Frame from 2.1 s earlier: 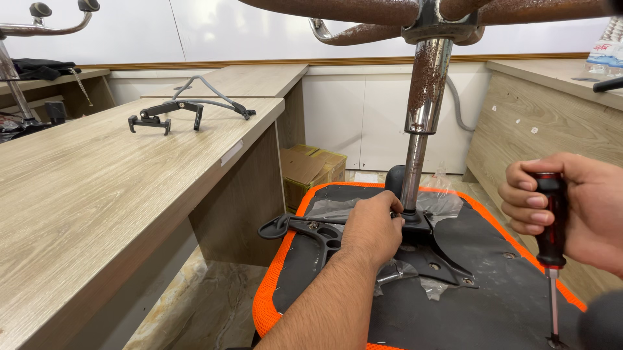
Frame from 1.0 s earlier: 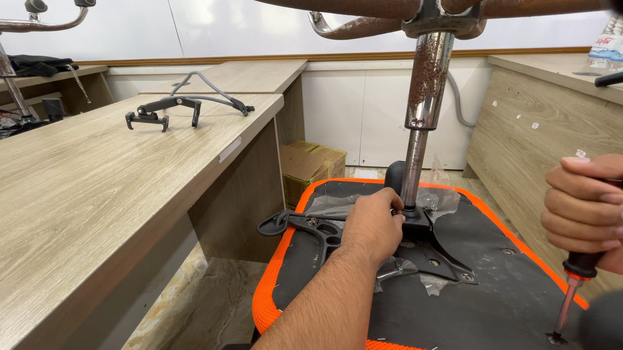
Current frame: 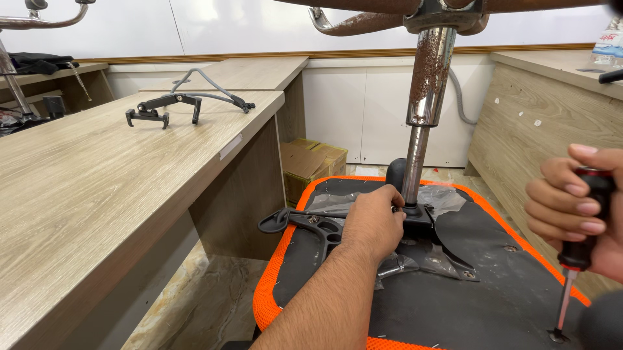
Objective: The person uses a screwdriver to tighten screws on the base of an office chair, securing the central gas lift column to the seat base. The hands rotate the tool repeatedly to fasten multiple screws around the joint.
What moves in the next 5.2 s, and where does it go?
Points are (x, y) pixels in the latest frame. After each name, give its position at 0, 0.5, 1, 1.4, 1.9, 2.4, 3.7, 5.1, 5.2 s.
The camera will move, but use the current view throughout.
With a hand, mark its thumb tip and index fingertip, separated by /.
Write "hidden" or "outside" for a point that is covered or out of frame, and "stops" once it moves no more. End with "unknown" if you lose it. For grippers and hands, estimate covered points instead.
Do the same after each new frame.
black and red screwdriver: (576, 252) (582, 258) (569, 251) (564, 256) (559, 252) (558, 253) (550, 194) (434, 204) (433, 202)
orange and black office chair: (415, 223) (415, 223) (415, 223) (415, 223) (415, 223) (415, 223) (412, 224) (403, 220) (402, 219)
left hand: (402, 216)/(400, 207) (402, 216)/(398, 207) (402, 217)/(399, 208) (403, 216)/(399, 206) (401, 217)/(399, 209) (404, 215)/(400, 208) (419, 209)/(399, 208) (372, 178)/(365, 184) (363, 178)/(355, 187)
right hand: (568, 146)/(584, 191) (570, 153)/(591, 191) (551, 157)/(562, 188) (534, 168)/(569, 199) (524, 169)/(559, 195) (517, 168)/(554, 197) (568, 103)/(576, 135) (469, 182)/(458, 200) (463, 182)/(458, 198)

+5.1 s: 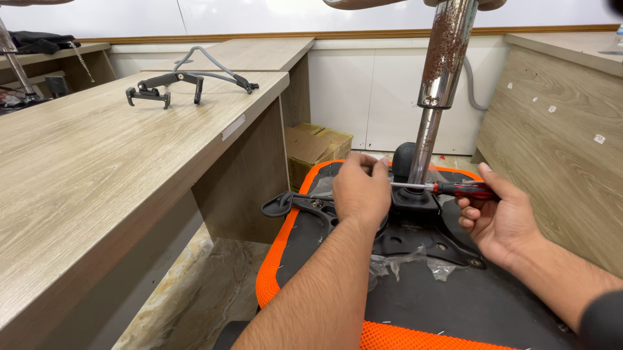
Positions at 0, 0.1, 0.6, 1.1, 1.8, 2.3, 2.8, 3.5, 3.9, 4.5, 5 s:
black and red screwdriver: (448, 189) (447, 187) (442, 187) (442, 186) (446, 185) (498, 177) (489, 151) (457, 149) (456, 147) (436, 144) (434, 146)
orange and black office chair: (415, 204) (414, 203) (415, 205) (414, 205) (416, 208) (414, 207) (417, 201) (398, 208) (398, 194) stops
small dark screw: hidden hidden (370, 187) (369, 186) (375, 189) (433, 183) hidden hidden (413, 186) stops
left hand: (384, 161)/(376, 167) (374, 160)/(365, 169) (343, 164)/(340, 172) (347, 162)/(343, 177) (361, 180)/(345, 186) (363, 174)/(346, 181) (359, 175)/(339, 183) (372, 164)/(355, 172) (364, 152)/(359, 167) (361, 151)/(358, 167) (368, 152)/(361, 166)
right hand: (487, 166)/(473, 185) (480, 167)/(474, 183) (470, 169)/(468, 185) (471, 163)/(468, 182) (485, 159)/(469, 181) (529, 147)/(525, 176) (496, 116)/(508, 147) (461, 117)/(471, 141) (450, 132)/(466, 142) (429, 121)/(449, 136) (429, 125)/(441, 138)

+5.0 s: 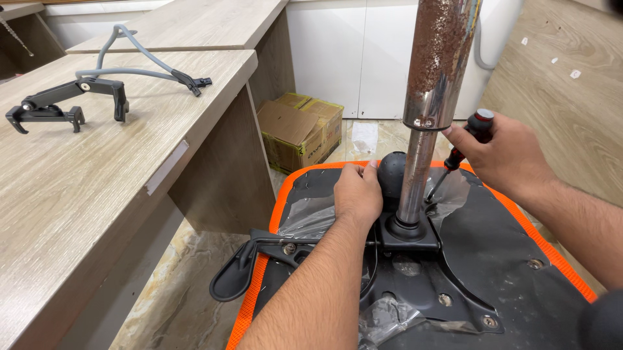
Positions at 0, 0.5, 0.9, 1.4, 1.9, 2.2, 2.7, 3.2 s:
right hand: (451, 132)/(466, 146) (473, 110)/(473, 118) (463, 115)/(472, 117) (483, 117)/(473, 123) (480, 116)/(468, 119) (491, 112)/(466, 112) (486, 98)/(459, 104) (505, 104)/(484, 128)

